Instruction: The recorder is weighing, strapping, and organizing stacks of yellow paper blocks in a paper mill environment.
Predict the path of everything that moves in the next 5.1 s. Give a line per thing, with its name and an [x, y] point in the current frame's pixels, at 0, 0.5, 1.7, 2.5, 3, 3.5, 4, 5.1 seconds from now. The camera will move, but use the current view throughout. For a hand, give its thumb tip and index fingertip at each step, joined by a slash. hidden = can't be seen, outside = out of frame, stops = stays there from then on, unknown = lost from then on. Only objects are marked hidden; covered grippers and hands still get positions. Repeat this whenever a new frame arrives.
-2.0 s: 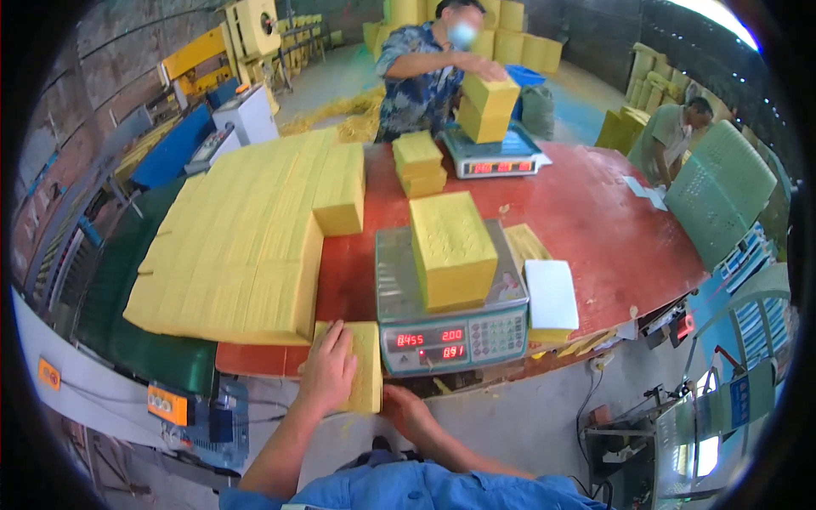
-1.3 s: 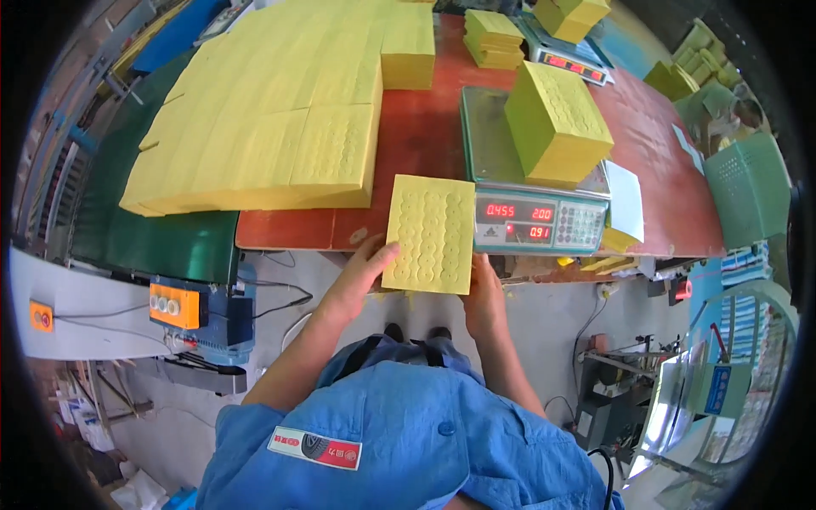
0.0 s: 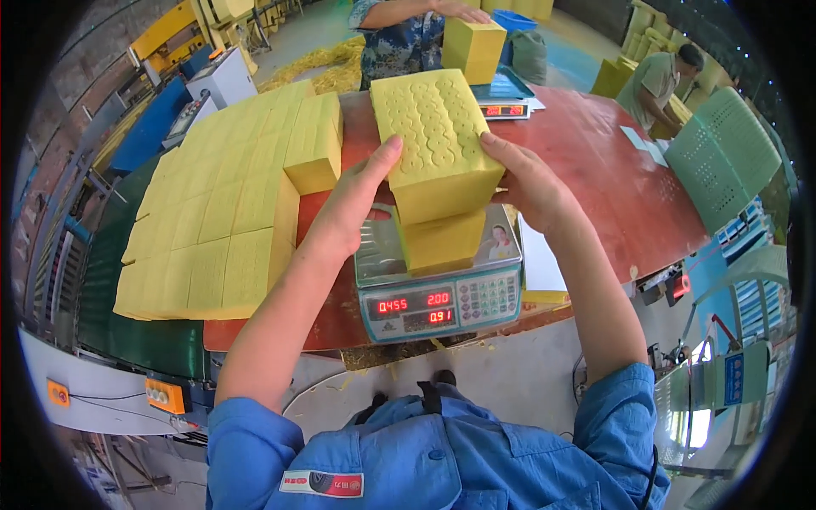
yellow embossed paper block: [436, 143] [437, 155] [402, 152] [418, 157] [418, 157] [418, 157] [400, 164] [450, 192]
yellow embossed paper block: [441, 242] [441, 242] [415, 233] [423, 231] [423, 231] [423, 231] [421, 236] [446, 274]
left hand: [396, 141]/[402, 160] [395, 145]/[403, 172] [371, 180]/[376, 171] [337, 299]/[355, 291] [323, 299]/[338, 293] [302, 191]/[319, 176] [340, 167]/[363, 158] [418, 152]/[443, 142]
right hand: [488, 131]/[467, 151] [486, 139]/[464, 162] [464, 176]/[451, 158] [500, 337]/[481, 312] [510, 331]/[495, 305] [515, 286]/[497, 268] [480, 197]/[468, 179] [494, 289]/[490, 277]

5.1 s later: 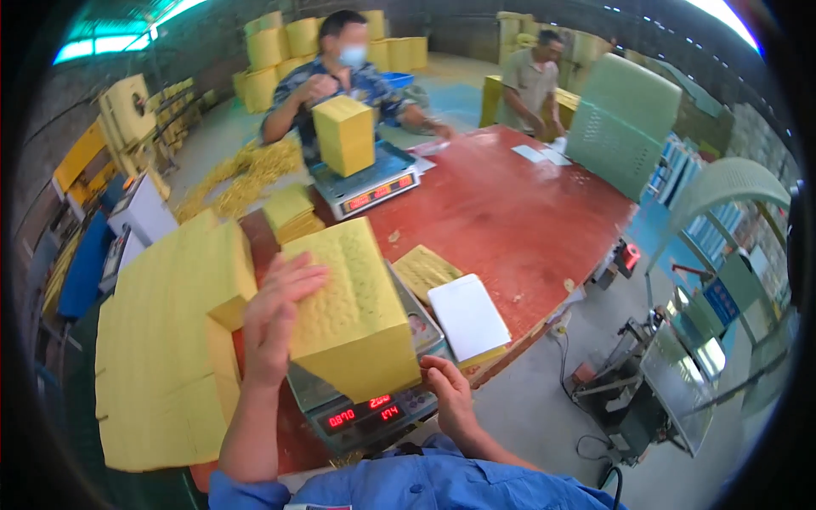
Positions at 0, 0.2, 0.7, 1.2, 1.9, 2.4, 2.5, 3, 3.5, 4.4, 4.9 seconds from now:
yellow embossed paper block: [351, 306] [354, 296] [369, 305] [407, 326] [454, 333] [544, 242] [546, 232] [576, 189] [563, 205] [586, 153] [587, 149]
yellow embossed paper block: [375, 380] [381, 376] [394, 380] hidden hidden hidden hidden hidden hidden [586, 179] [586, 172]
left hand: [287, 307]/[315, 279] [293, 307]/[322, 283] [331, 321]/[341, 303] [276, 331]/[296, 267] [492, 391]/[467, 290] [579, 243]/[554, 212] [576, 232]/[550, 206] [592, 212]/[571, 184] [566, 219]/[576, 195] [584, 164]/[591, 142] [587, 158]/[592, 136]
right hand: [430, 372]/[423, 361] [432, 370]/[422, 361] [431, 363]/[422, 362] [445, 362]/[429, 357] [485, 346]/[458, 341] [565, 256]/[550, 265] [566, 247]/[552, 257] [590, 246]/[590, 245] [545, 281]/[544, 265] [573, 197]/[573, 187] [570, 192]/[576, 180]

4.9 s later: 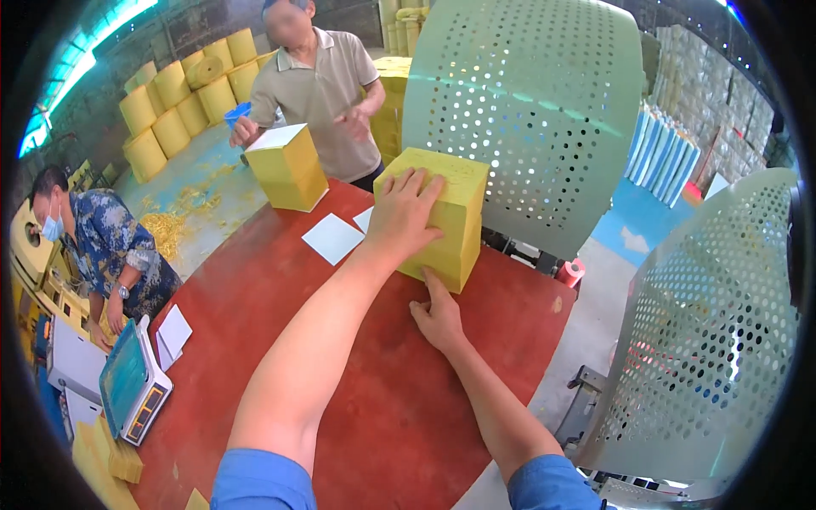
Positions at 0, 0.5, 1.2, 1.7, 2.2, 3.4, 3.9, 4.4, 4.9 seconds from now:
left hand: [436, 232]/[440, 176] [485, 418]/[518, 388] unknown
right hand: [415, 305]/[427, 271] [442, 305]/[448, 285] unknown

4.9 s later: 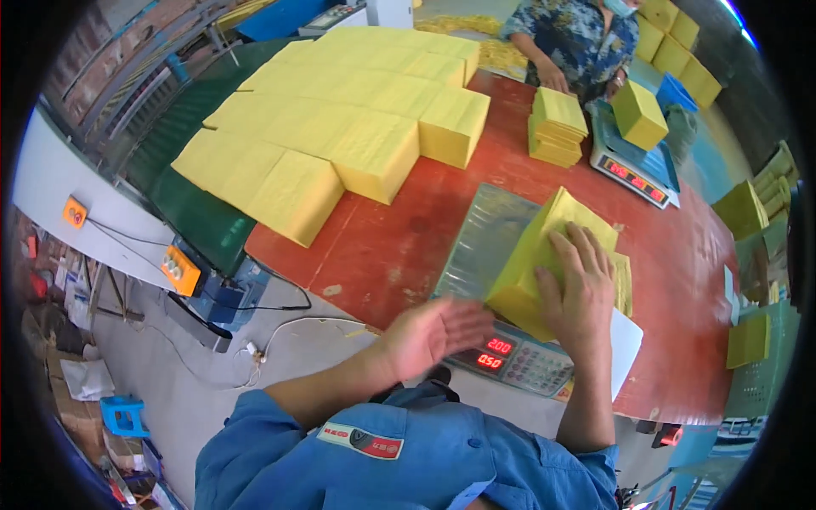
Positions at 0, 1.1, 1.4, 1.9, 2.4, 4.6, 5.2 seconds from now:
yellow embossed paper block: [551, 265] [564, 265] [564, 265] [564, 265] [564, 265] [564, 265] [531, 302]
yellow embossed paper block: [379, 153] [386, 169] [385, 241] [371, 268] [371, 296] [597, 234] [593, 227]
left hand: [444, 291]/[477, 299] [384, 196]/[377, 174] [353, 280]/[362, 248] [323, 213]/[347, 190] [351, 290]/[367, 273] [569, 193]/[559, 204] [536, 229]/[548, 213]
right hand: [546, 272]/[561, 239] [388, 158]/[394, 141] [390, 232]/[399, 208] [373, 260]/[381, 233] [378, 337]/[396, 316] [623, 282]/[601, 271] [613, 277]/[599, 259]

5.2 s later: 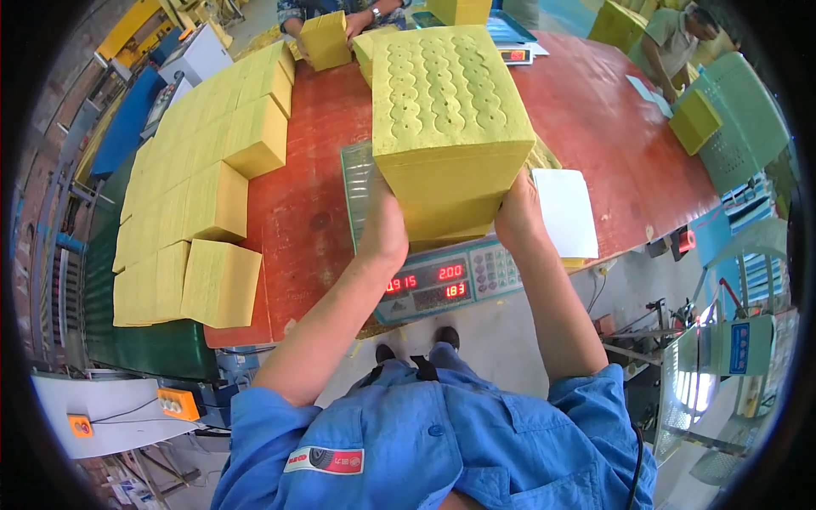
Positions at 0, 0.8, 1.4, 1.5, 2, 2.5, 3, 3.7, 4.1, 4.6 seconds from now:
yellow embossed paper block: [449, 219] [446, 185] [446, 185] [446, 185] [446, 185] [446, 185] [448, 183] [454, 251] [464, 251] [541, 244]
yellow embossed paper block: [450, 117] [442, 109] [442, 109] [442, 109] [442, 109] [442, 109] [428, 99] [443, 153] [456, 152] [478, 177]
left hand: [396, 155]/[405, 135] [303, 194]/[325, 163] [276, 251]/[319, 214] [278, 248]/[325, 211] [346, 197]/[361, 168] [375, 98]/[382, 79] [376, 116]/[391, 108] [348, 90]/[342, 71] [430, 90]/[429, 90] [432, 117]/[449, 130]
right hand: [505, 146]/[485, 141] [554, 155]/[518, 135] unknown

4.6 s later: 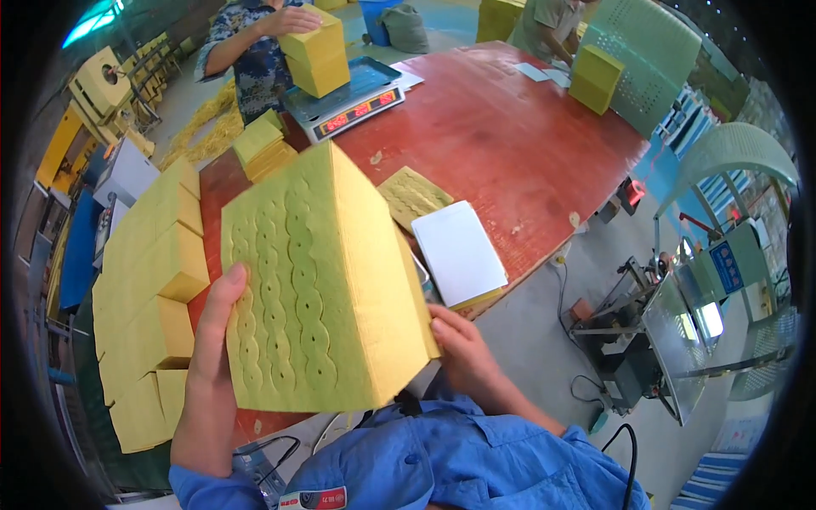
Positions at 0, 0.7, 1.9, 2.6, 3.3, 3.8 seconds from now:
yellow embossed paper block: [411, 312] hidden [588, 138] [592, 97] [588, 93] [595, 84]
yellow embossed paper block: [319, 278] [550, 149] [585, 106] [594, 77] [591, 73] [596, 65]
left hand: [237, 261]/[279, 246] [542, 131]/[535, 135] [583, 105]/[567, 116] [602, 77]/[580, 85] [594, 74]/[570, 85] [598, 79]/[578, 85]
right hand: [434, 321]/[413, 309] [571, 179]/[556, 182] [596, 144]/[593, 134] [606, 107]/[611, 108] [602, 102]/[602, 100] [602, 105]/[602, 105]

